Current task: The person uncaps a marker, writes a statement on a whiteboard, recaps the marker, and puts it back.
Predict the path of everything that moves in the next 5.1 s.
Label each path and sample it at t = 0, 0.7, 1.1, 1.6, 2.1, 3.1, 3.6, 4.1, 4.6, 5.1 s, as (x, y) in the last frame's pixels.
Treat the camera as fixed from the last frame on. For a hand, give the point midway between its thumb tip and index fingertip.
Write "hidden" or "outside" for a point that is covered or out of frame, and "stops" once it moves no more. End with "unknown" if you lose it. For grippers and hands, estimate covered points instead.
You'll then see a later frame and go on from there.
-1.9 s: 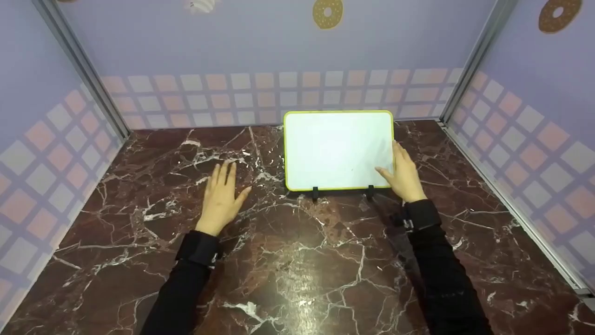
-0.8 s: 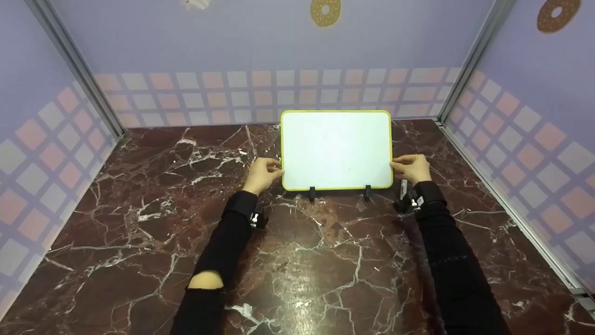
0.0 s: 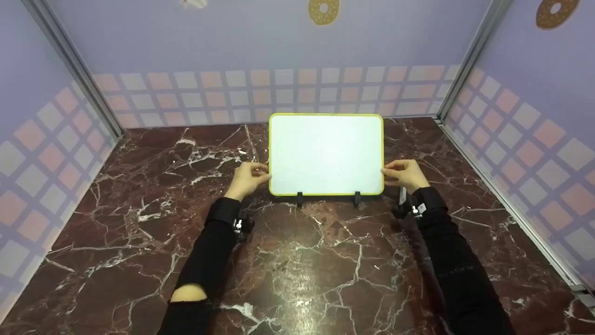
yellow-framed whiteboard with black feet: (326, 154) (298, 165) stops
white marker with blue end: (403, 194) (403, 194) (403, 194) hidden hidden (403, 167) (371, 158) (325, 175) (308, 190) (308, 190)
blue marker cap: hidden (403, 173) (403, 173) hidden hidden (401, 148) (356, 138) (303, 171) (286, 190) (286, 192)
left hand: (267, 169) (238, 183) (235, 183) (212, 161) (211, 163) (208, 164) (223, 157) (279, 175) (285, 188) (285, 190)
right hand: (378, 167) (353, 175) (351, 176) (365, 153) (391, 178) (400, 165) (368, 153) (326, 172) (307, 185) (306, 186)

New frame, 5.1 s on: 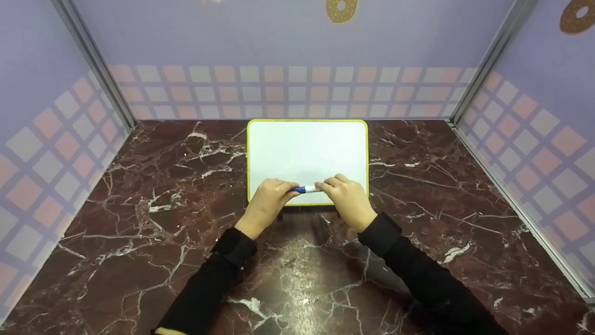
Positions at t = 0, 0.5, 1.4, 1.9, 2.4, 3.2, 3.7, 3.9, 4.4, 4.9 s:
white marker with blue end: (322, 188) (323, 183) (326, 179) (325, 180) (323, 176) (321, 182) (319, 185) (318, 185) (314, 180) (315, 180)
blue marker cap: (297, 189) (292, 185) (221, 182) (222, 190) (225, 194) (227, 198) stops
left hand: (296, 187) (290, 182) (216, 178) (217, 189) (220, 189) (286, 182) (303, 193) (304, 194) (298, 192) (301, 189)
right hand: (317, 184) (322, 179) (326, 175) (324, 176) (324, 171) (314, 178) (308, 185) (307, 186) (311, 169) (309, 178)

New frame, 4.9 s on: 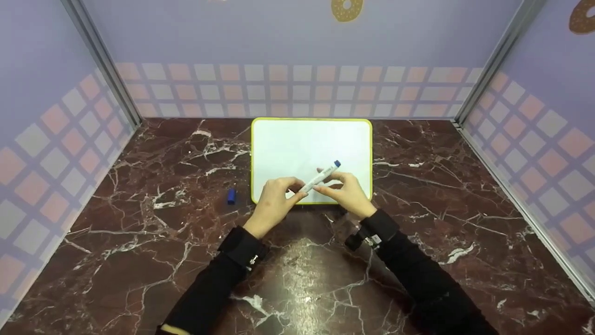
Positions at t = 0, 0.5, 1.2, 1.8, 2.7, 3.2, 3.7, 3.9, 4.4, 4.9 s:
white marker with blue end: (319, 179) (319, 175) (303, 162) (295, 164) (291, 169) (294, 166) (300, 165) (300, 162) (298, 169) (304, 168)
left hand: (304, 188) (300, 181) (247, 157) (251, 164) stops
right hand: (312, 176) (308, 172) (287, 154) (279, 154) (278, 163) (278, 158) (284, 155) (283, 152) (284, 162) (290, 160)

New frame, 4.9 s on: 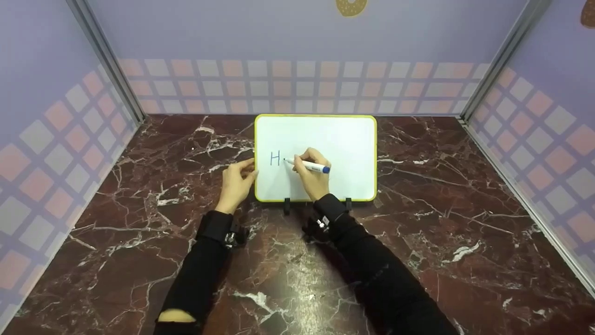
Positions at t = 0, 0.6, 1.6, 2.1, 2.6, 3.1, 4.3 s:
white marker with blue end: (308, 165) (309, 164) (317, 160) (315, 157) (319, 164) (324, 156) (329, 162)
right hand: (294, 157) (295, 155) (304, 152) (300, 149) (306, 157) (308, 147) (316, 153)

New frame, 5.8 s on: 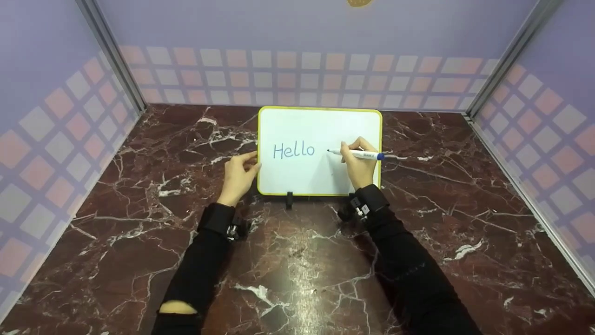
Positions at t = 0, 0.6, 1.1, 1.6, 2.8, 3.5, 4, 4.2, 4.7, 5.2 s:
white marker with blue end: (357, 154) (353, 155) (355, 153) (359, 153) (363, 152) (371, 152) (373, 155) (373, 152) (380, 149) (378, 147)
right hand: (342, 146) (341, 147) (344, 147) (347, 143) (351, 144) (360, 144) (363, 148) (362, 144) (367, 139) (365, 138)

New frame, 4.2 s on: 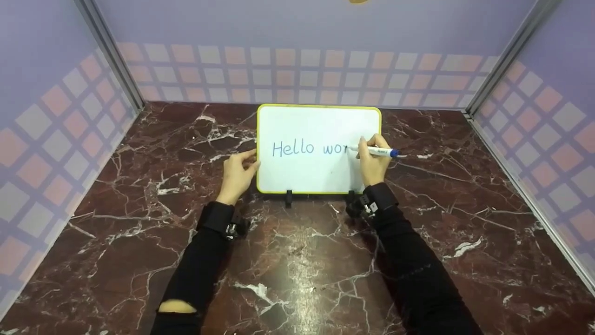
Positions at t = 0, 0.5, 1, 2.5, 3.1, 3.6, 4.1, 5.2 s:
white marker with blue end: (373, 150) (379, 147) (377, 145) (388, 151) (388, 151) (394, 151) (393, 147) (394, 153)
right hand: (361, 142) (366, 137) (364, 136) (376, 141) (376, 142) (382, 141) (381, 137) (383, 145)

